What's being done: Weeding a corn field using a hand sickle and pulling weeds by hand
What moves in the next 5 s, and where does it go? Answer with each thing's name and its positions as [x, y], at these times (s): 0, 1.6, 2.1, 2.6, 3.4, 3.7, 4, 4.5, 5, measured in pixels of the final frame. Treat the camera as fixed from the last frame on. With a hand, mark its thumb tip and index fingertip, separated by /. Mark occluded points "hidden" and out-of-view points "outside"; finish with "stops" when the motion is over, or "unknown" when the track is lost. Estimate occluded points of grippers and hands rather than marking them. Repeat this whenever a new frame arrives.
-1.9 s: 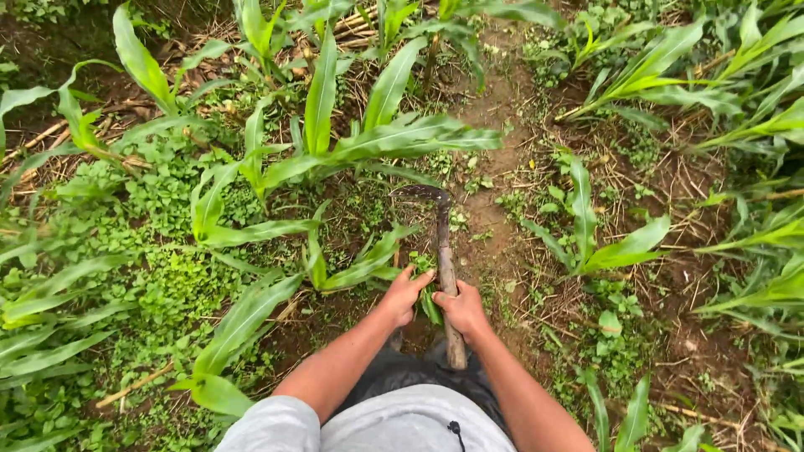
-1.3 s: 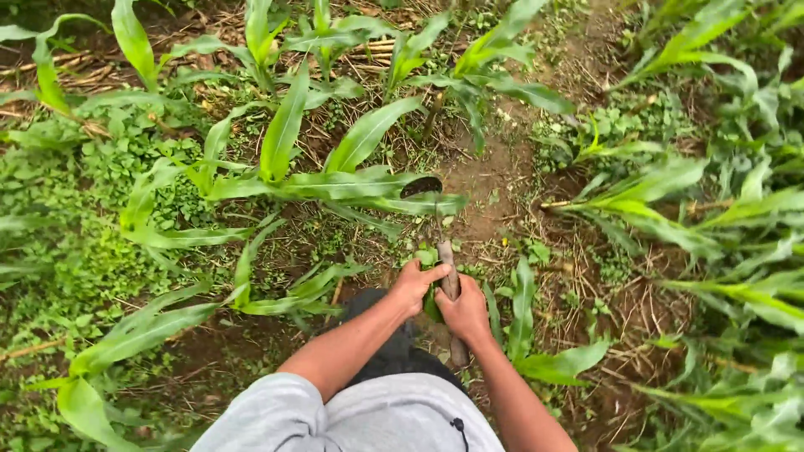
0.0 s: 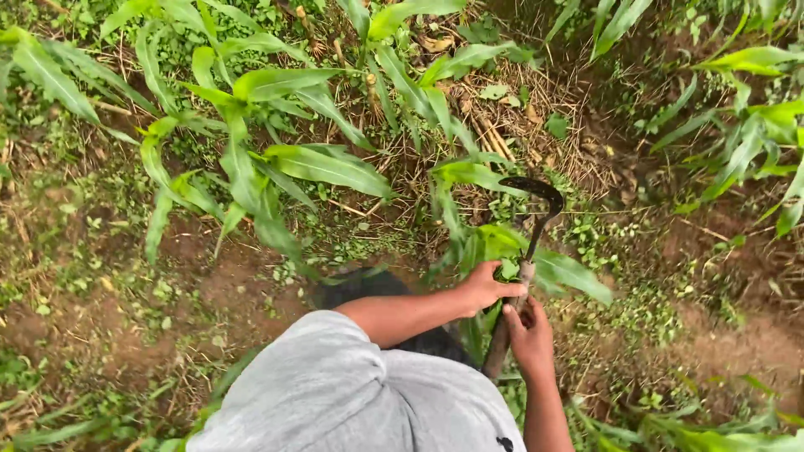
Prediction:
hand sickle with wooden handle: [524, 276] [749, 100] [709, 78] outside outside outside outside outside outside
small handful of green weeds: [505, 276] [739, 125] [708, 102] [597, 13] outside outside outside outside outside
left hand: [526, 291]/[519, 274] [772, 109]/[733, 106] [726, 84]/[708, 84] outside outside outside outside outside outside

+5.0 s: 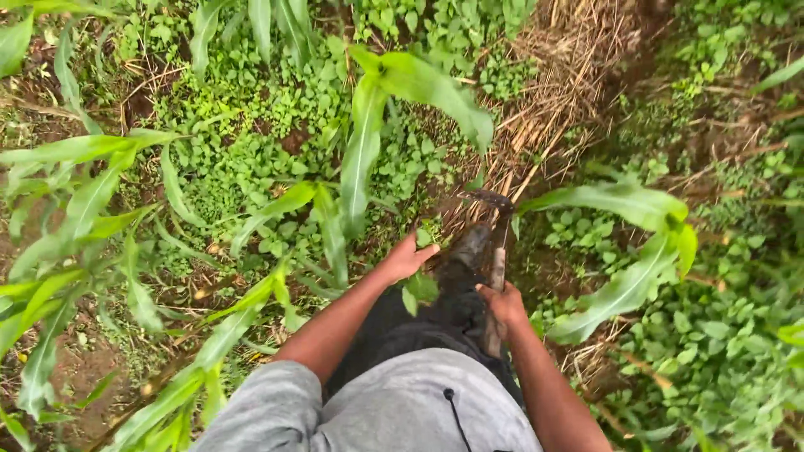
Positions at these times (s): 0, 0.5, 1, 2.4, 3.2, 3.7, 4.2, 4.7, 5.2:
hand sickle with wooden handle: [499, 264] [590, 168] [569, 63] [442, 30] [432, 47] [449, 39] [438, 50] [439, 37] [479, 60]
small handful of green weeds: [422, 261] [516, 115] outside hidden hidden [390, 29] [387, 6] [389, 8] [425, 32]
left hand: [438, 246]/[430, 234] [524, 131]/[506, 79] [475, 29]/[479, 2] [413, 9]/outside [404, 11]/[406, 15] [412, 37]/[408, 38] [396, 23]/[395, 19] [402, 31]/[400, 29] [418, 32]/[415, 41]
right hand: [475, 287]/[484, 288] [569, 188]/[576, 195] [555, 91]/[561, 98] [437, 41]/[439, 48] [429, 61]/[431, 62] [443, 55]/[446, 56] [437, 70]/[438, 72] [441, 62]/[446, 61] [480, 79]/[487, 80]

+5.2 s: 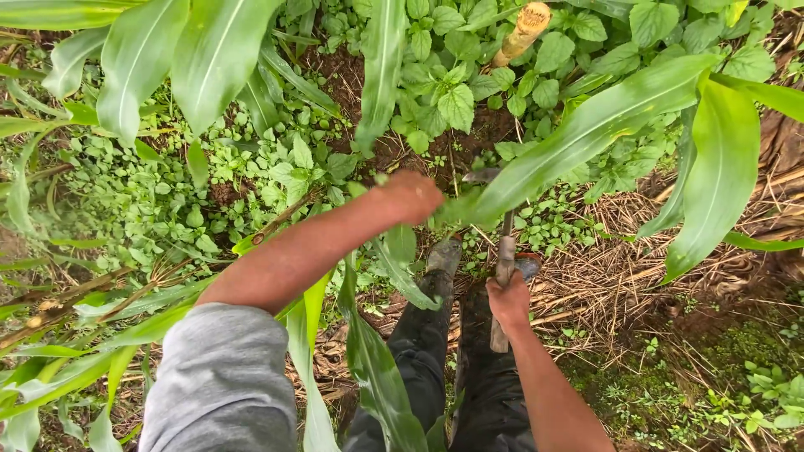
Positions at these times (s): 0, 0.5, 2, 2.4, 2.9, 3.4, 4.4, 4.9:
hand sickle with wooden handle: [506, 251] [477, 190] [429, 191] [454, 203] [500, 257] [585, 250] [558, 205] [541, 239]
small handful of green weeds: [440, 211] [435, 182] [400, 96] [402, 131] [416, 175] [528, 196] [537, 135] [516, 194]
left hand: [427, 210]/[421, 210] [424, 163]/[438, 160] [398, 126]/[392, 126] [395, 185]/[406, 180] [436, 202]/[433, 202] [529, 237]/[531, 225] [518, 159]/[539, 145] [537, 229]/[533, 226]
right hand: [485, 283]/[496, 281] [453, 210]/[452, 214] [405, 222]/[412, 216] [429, 232]/[435, 229] [477, 282]/[481, 280] [557, 261]/[558, 258] [528, 232]/[531, 226] [524, 267]/[523, 264]

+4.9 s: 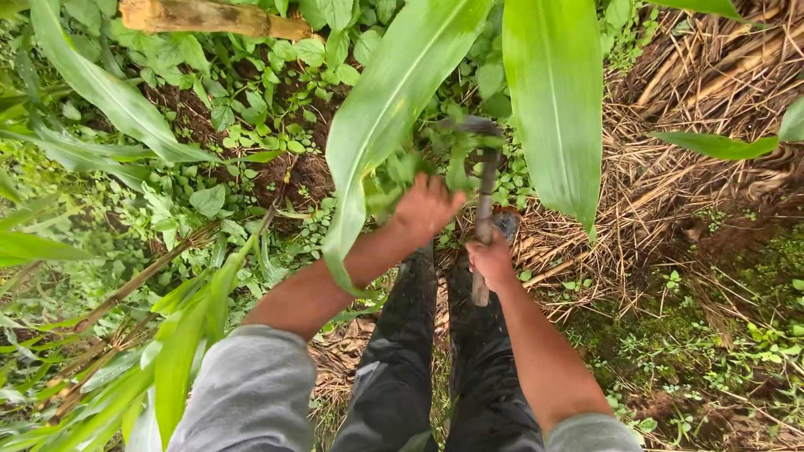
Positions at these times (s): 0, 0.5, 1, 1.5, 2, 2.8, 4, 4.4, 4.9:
hand sickle with wooden handle: [485, 205] [490, 213] [436, 212] [434, 241] [498, 233] [559, 262] hidden [683, 112] [625, 39]
small handful of green weeds: [412, 173] [393, 192] [381, 204] [366, 191] [364, 257] [440, 237] outside hidden hidden
left hand: [447, 206]/[444, 203] [421, 234]/[448, 211] [365, 198]/[361, 153] [378, 198]/[378, 201] [389, 274]/[384, 272] [456, 241]/[451, 241] outside [604, 41]/[610, 2] [596, 13]/outside
right hand: [471, 242]/[472, 238] [478, 251]/[480, 249] [435, 245]/[438, 244] [442, 276]/[450, 268] [473, 266]/[476, 265] [531, 291]/[532, 291] [639, 224]/[633, 223] [658, 157]/[662, 146] [606, 83]/[613, 68]

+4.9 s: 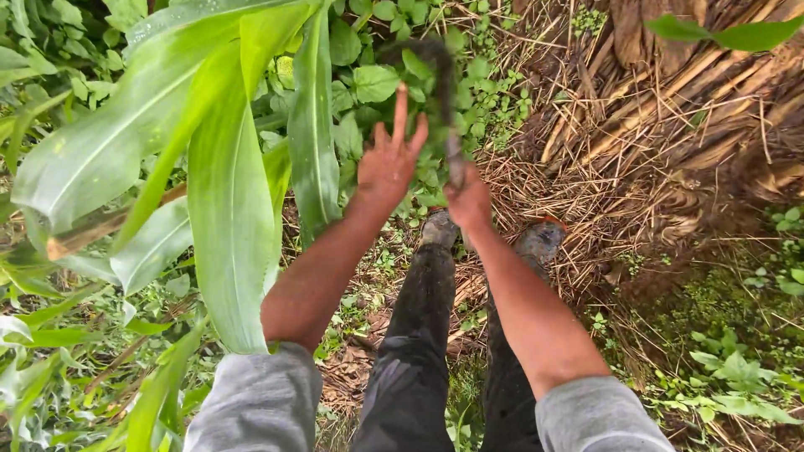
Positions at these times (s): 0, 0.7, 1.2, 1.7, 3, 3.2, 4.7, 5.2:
hand sickle with wooden handle: [454, 151] [453, 138] [431, 195] [519, 163] [476, 189] [453, 227] hidden hidden
bunch of broad-leaved weeds: [389, 85] [391, 81] [398, 108] [412, 169] [395, 148] [392, 166] [355, 178] [390, 181]
left hand: [390, 159]/[421, 119] [364, 129]/[375, 63] [387, 141]/[385, 141] [419, 212]/[420, 191] [416, 168]/[421, 145] [423, 194]/[413, 188] [388, 199]/[381, 203] [376, 188]/[380, 169]
right hand: [442, 188]/[451, 172] [447, 172]/[445, 163] [439, 226]/[444, 205] [490, 199]/[497, 187] [456, 222]/[462, 211] [457, 256]/[464, 241] [435, 241]/[428, 225] [421, 247]/[430, 219]

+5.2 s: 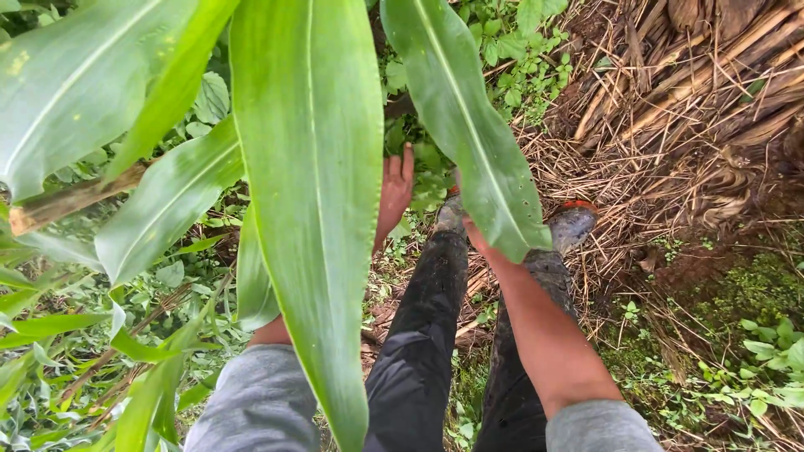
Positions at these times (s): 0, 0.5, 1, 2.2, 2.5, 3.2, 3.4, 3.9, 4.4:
hand sickle with wooden handle: hidden [527, 195] [491, 225] [508, 250] [621, 300] outside outside outside outside
bunch of broad-leaved weeds: [421, 157] [393, 180] [459, 172] [491, 205] [551, 277] outside hidden outside outside
left hand: [402, 167]/[408, 144] [417, 228]/[414, 220] [471, 204]/[511, 177] [466, 202]/[471, 201] [520, 283]/[532, 267] unknown
right hand: [447, 233]/[456, 203] [504, 234]/[517, 229] [489, 249]/[495, 236] [507, 287]/[515, 270] [601, 335]/[609, 330] [787, 416]/[800, 399] outside outside outside

